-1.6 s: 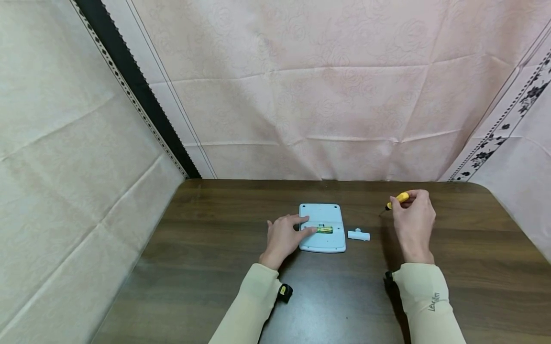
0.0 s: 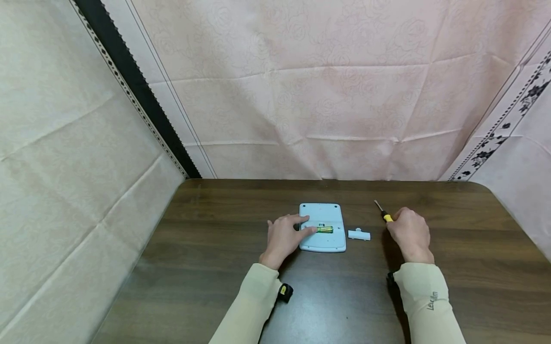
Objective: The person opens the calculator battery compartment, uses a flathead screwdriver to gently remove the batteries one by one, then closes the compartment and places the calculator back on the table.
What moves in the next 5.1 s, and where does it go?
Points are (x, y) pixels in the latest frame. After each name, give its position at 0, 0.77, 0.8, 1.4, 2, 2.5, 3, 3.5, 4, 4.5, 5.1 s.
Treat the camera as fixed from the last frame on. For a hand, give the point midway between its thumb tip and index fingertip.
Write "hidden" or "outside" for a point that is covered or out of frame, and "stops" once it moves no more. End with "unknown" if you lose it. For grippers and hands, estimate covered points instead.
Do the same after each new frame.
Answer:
right hand: (392, 223) (390, 225) (390, 225) (389, 224) (375, 213) (348, 214) (330, 222) (322, 229) stops

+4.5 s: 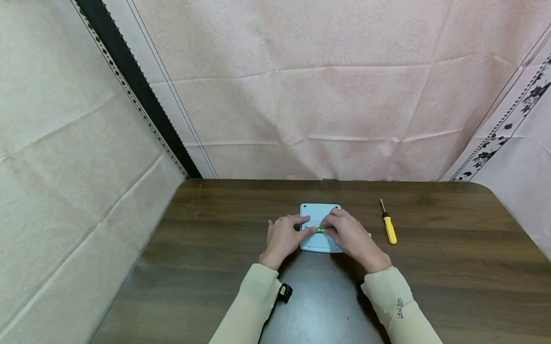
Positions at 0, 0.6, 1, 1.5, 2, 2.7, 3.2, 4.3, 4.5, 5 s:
green battery: (323, 230) (322, 229) (326, 224) (337, 211) (347, 202) (353, 205) (353, 207) stops
right hand: (322, 230) (323, 228) (326, 225) (338, 211) (348, 202) (354, 205) (353, 206) stops

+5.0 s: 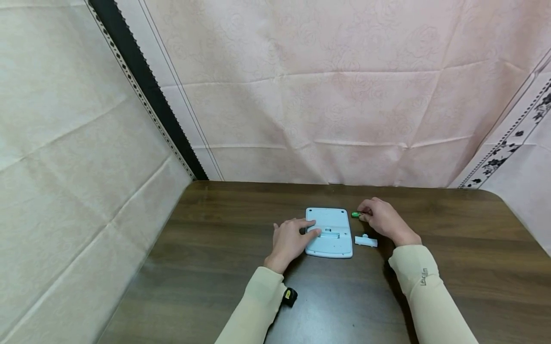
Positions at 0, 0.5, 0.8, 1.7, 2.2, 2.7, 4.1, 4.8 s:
light blue battery cover: (366, 241) (366, 241) (366, 241) (366, 241) (364, 240) (362, 229) (328, 234) (327, 233)
right hand: (358, 215) (357, 215) (356, 220) (363, 240) (363, 237) (360, 223) (326, 229) (326, 229)

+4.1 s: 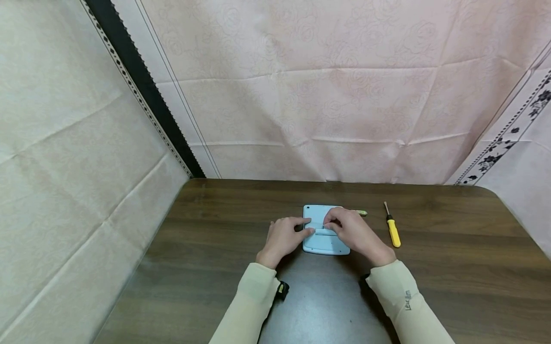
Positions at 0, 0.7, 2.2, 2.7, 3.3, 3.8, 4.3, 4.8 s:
right hand: (324, 226) (324, 226) (327, 226) (327, 226) (327, 226) (337, 222) stops

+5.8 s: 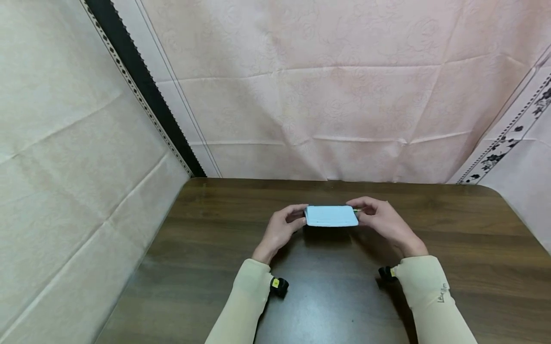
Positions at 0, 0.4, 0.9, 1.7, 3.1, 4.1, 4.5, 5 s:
light blue calculator: (331, 216) (331, 210) (328, 212) (325, 214) (324, 219) stops
right hand: (350, 210) (350, 208) (347, 209) (346, 206) (343, 212) (341, 217) stops

